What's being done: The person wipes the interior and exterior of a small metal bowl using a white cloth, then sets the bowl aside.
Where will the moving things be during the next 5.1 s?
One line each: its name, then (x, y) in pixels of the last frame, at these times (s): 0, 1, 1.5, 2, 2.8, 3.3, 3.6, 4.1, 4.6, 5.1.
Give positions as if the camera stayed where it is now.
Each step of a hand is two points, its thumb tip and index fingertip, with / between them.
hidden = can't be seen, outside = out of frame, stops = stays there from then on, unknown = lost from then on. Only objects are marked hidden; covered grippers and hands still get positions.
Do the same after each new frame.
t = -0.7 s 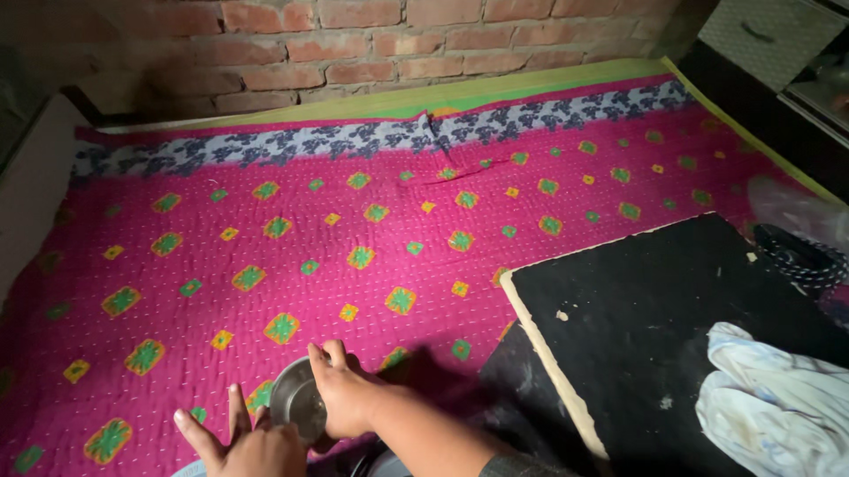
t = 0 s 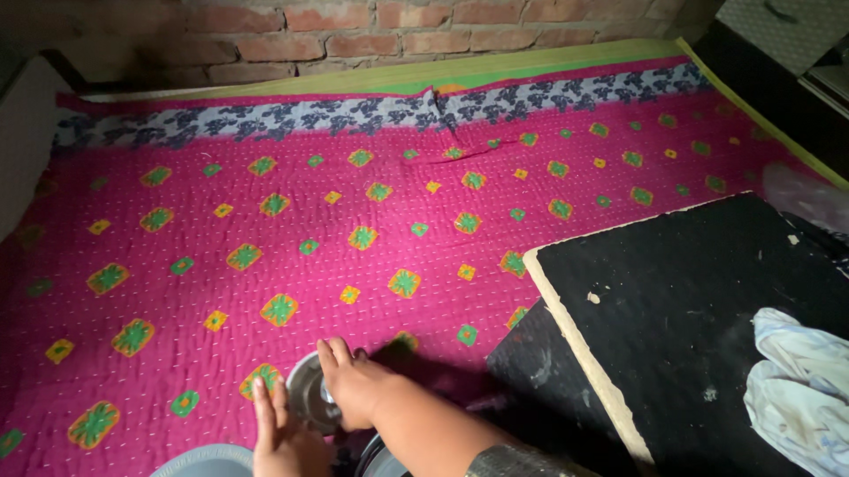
small metal bowl: (318, 394) (325, 382) (364, 384) (364, 384) hidden hidden hidden hidden hidden hidden
left hand: (326, 443)/(298, 403) (319, 403)/(307, 385) (371, 338)/(362, 325) (668, 303)/(628, 316) (786, 340)/(731, 264) (790, 361)/(741, 284) (801, 349)/(753, 274) outside/(843, 330) (813, 332)/(779, 304) outside
right hand: (346, 428)/(324, 338) (342, 380)/(333, 356) (449, 359)/(414, 302) (751, 367)/(763, 262) outside outside outside outside outside outside

